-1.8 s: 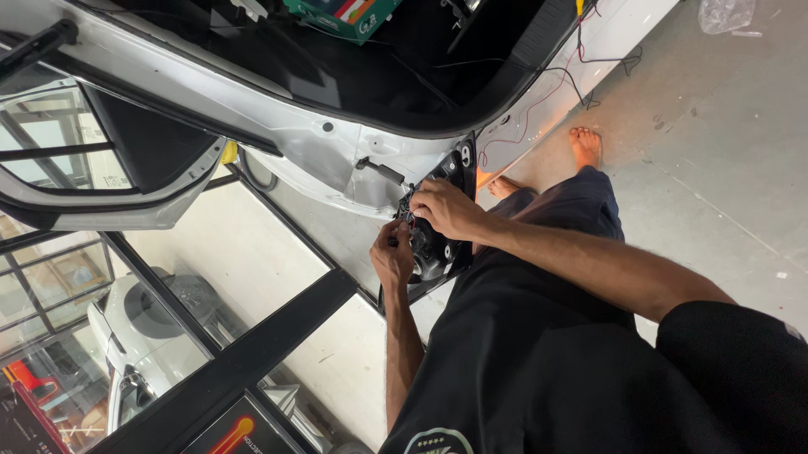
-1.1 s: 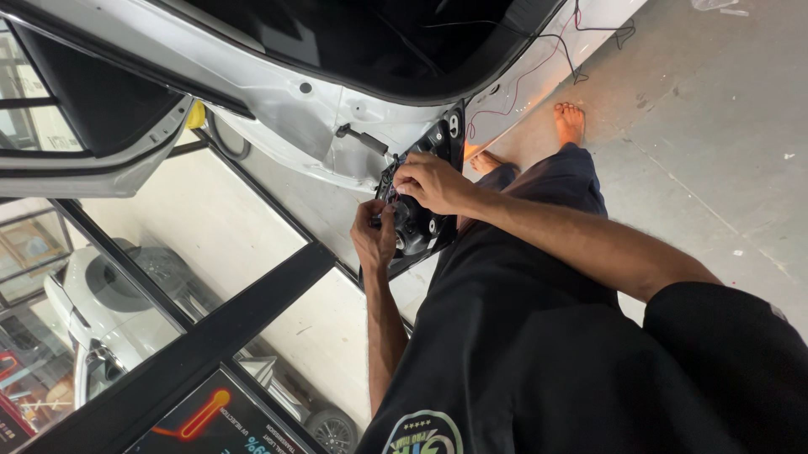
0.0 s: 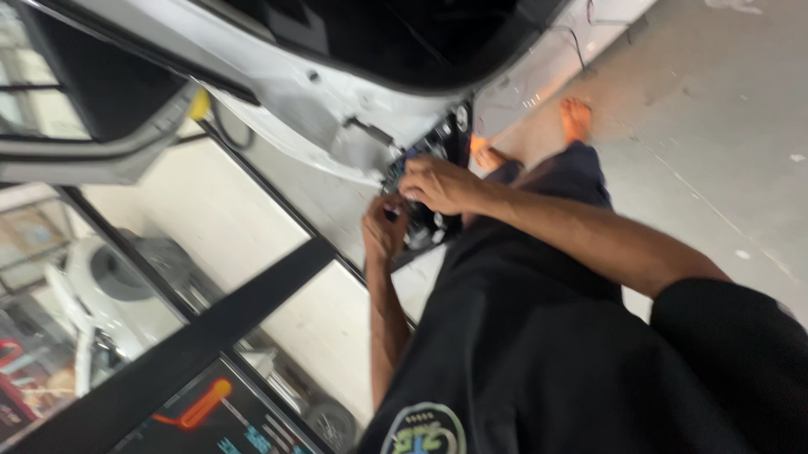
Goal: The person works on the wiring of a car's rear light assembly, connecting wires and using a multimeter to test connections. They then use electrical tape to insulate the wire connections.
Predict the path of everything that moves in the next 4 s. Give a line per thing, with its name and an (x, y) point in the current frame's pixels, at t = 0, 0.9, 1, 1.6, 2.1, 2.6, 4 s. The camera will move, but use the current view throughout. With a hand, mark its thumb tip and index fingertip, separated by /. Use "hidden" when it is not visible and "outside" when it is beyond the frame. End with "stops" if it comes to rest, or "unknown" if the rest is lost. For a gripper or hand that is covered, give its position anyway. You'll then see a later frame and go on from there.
left hand: (406, 209)/(401, 200) (414, 200)/(407, 193) (412, 199)/(405, 192) (412, 198)/(407, 193) (419, 197)/(411, 192) (411, 204)/(406, 198) (413, 196)/(408, 201)
right hand: (408, 199)/(409, 196) (415, 193)/(415, 192) (412, 195)/(409, 192) (410, 192)/(414, 190) (414, 192)/(416, 190) (415, 193)/(415, 192) (426, 206)/(429, 199)

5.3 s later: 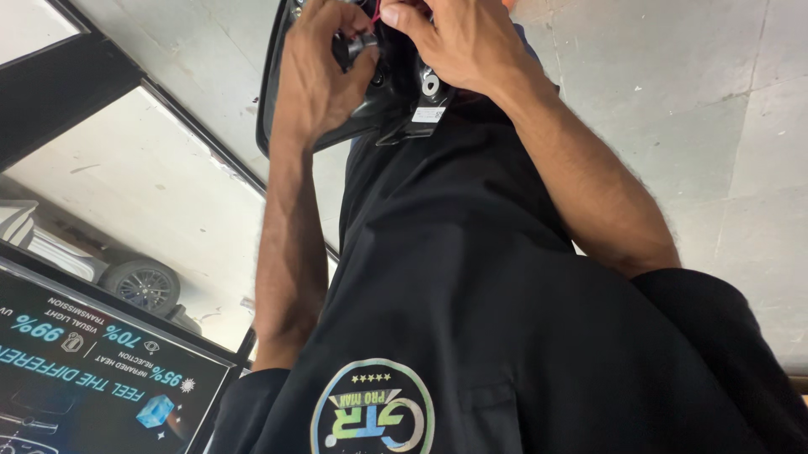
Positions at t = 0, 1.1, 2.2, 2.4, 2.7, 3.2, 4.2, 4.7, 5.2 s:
black tail light assembly: (366, 57) (369, 53) (371, 52) (369, 48) (365, 50) (370, 53) (364, 29) (340, 34) outside
black electrical tape roll: (342, 50) (321, 39) (342, 46) (337, 42) (322, 37) (343, 65) (333, 52) (289, 63) (302, 122)
left hand: (365, 49)/(359, 28) (346, 13)/(342, 9) (381, 29)/(364, 24) (370, 21)/(361, 19) (342, 3)/(336, 6) (370, 40)/(360, 31) (363, 32)/(363, 21) (313, 25)/(307, 21) (330, 111)/(326, 106)
right hand: (391, 9)/(397, 4) (392, 15)/(397, 12) (391, 10)/(396, 10) (393, 27)/(398, 22) (394, 24)/(399, 17) (392, 23)/(395, 16) (384, 5)/outside outside (529, 31)/(536, 18)

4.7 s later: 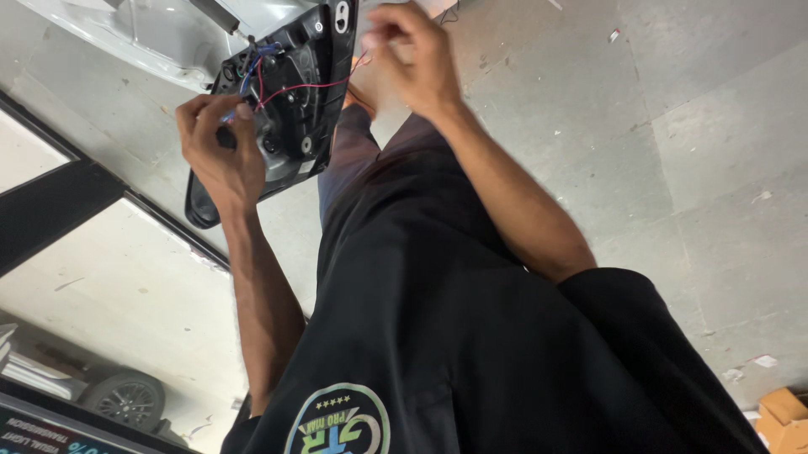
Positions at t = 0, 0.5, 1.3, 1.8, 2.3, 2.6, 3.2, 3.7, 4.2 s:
black tail light assembly: (275, 111) (135, 60) stops
black electrical tape roll: (227, 135) (244, 184) (261, 5) outside outside outside outside outside outside
left hand: (246, 102)/(240, 99) (269, 171)/(265, 167) outside/(276, 5) outside outside outside outside outside outside
right hand: (372, 38)/(372, 15) (432, 91)/(436, 81) outside outside outside outside outside outside outside

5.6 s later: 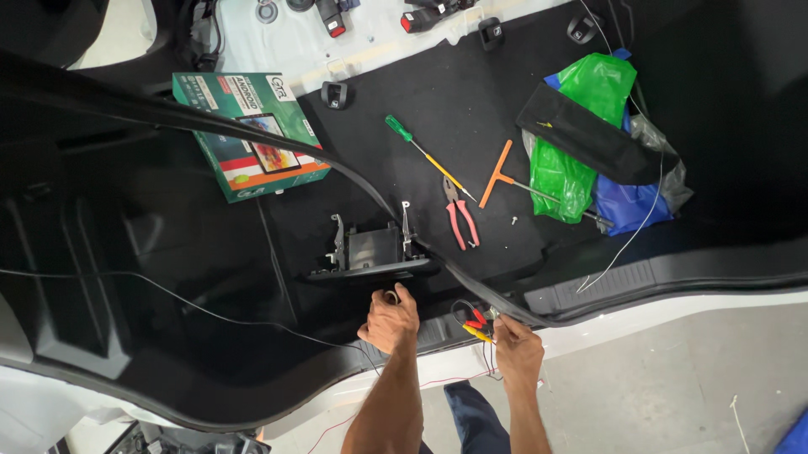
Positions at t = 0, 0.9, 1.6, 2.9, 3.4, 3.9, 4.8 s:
black electrical tape roll: (390, 298) (387, 296) (387, 293) (390, 290) (388, 294) (390, 284) (394, 281)
short lead with red and yellow connectors: (475, 322) (473, 319) (473, 317) hidden hidden hidden (517, 386)
black wiring harness with red wire: (489, 358) (486, 357) (483, 356) hidden hidden hidden (492, 404)
left hand: (398, 286)/(386, 294) (399, 285)/(389, 296) (395, 281)/(384, 292) (398, 277)/(386, 288) (399, 282)/(384, 293) (410, 275)/(390, 286) (415, 273)/(401, 281)
right hand: (497, 321)/(500, 315) (496, 319)/(498, 314) (495, 334)/(497, 318) (412, 404)/(407, 401) (367, 401)/(359, 399) (354, 372)/(347, 367) (508, 398)/(503, 397)

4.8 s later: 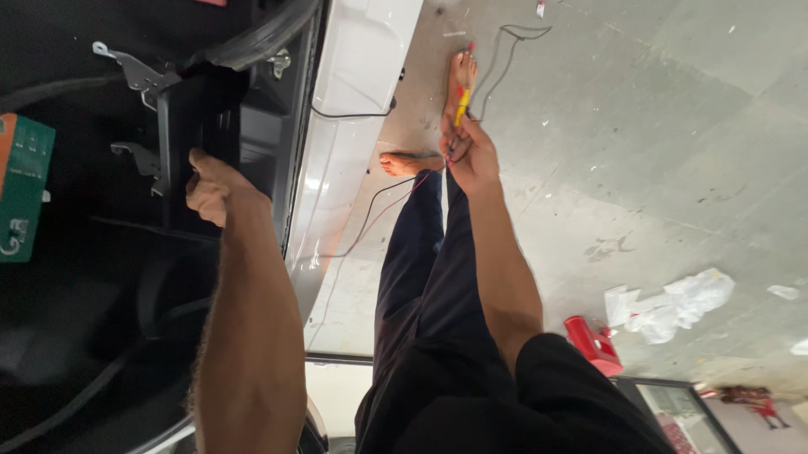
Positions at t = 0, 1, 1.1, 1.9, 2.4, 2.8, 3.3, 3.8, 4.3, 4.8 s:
short lead with red and yellow connectors: (465, 91) (296, 219) (343, 170) (350, 189) (343, 217) (347, 225) (377, 225) outside outside (631, 77)
black wiring harness with red wire: (457, 136) (364, 238) (401, 200) (405, 206) (391, 225) (382, 226) (412, 217) (483, 274) (527, 303) (567, 259)
left hand: (192, 151)/(216, 162) (184, 158)/(201, 170) (183, 156)/(203, 169) (190, 157)/(202, 167) (192, 164)/(202, 167) (220, 210)/(229, 197) (377, 207)/(380, 201) outside/(207, 437) outside (628, 76)/(584, 58)
right hand: (465, 114)/(461, 118) (341, 243)/(334, 200) (377, 214)/(379, 161) (384, 216)/(380, 183) (370, 240)/(379, 208) (365, 236)/(360, 216) (395, 227)/(395, 229) (478, 286)/(472, 278) (518, 320)/(509, 305) (560, 271)/(545, 258)

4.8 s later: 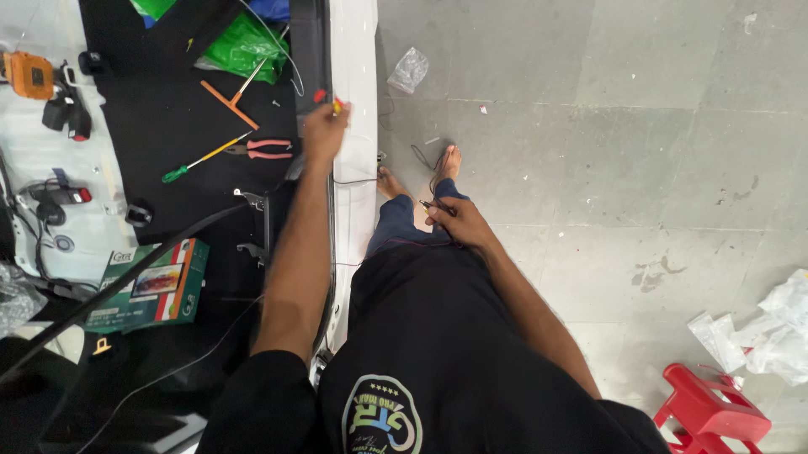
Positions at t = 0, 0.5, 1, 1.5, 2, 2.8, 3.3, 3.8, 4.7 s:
short lead with red and yellow connectors: (331, 103) (329, 85) stops
black wiring harness with red wire: (437, 202) (446, 179) (445, 168) (422, 157) (402, 164) (390, 166) stops
black cable with yellow and red plugs: (360, 180) (347, 169) (398, 167) (375, 159) (367, 176) (363, 181) (363, 183) stops
left hand: (348, 105)/(344, 113) (349, 184)/(345, 161) (386, 184)/(372, 178) (381, 162)/(381, 161) (371, 184)/(371, 176) (370, 190)/(372, 194) (368, 189)/(368, 192) (366, 190)/(364, 194) (368, 198)/(365, 192)
right hand: (431, 209)/(429, 211) (439, 185)/(436, 186) (441, 171)/(436, 174) (417, 168)/(412, 164) (396, 179)/(397, 177) (386, 187)/(390, 183) (383, 186)/(388, 182) (382, 184)/(385, 179) (377, 185)/(383, 172)

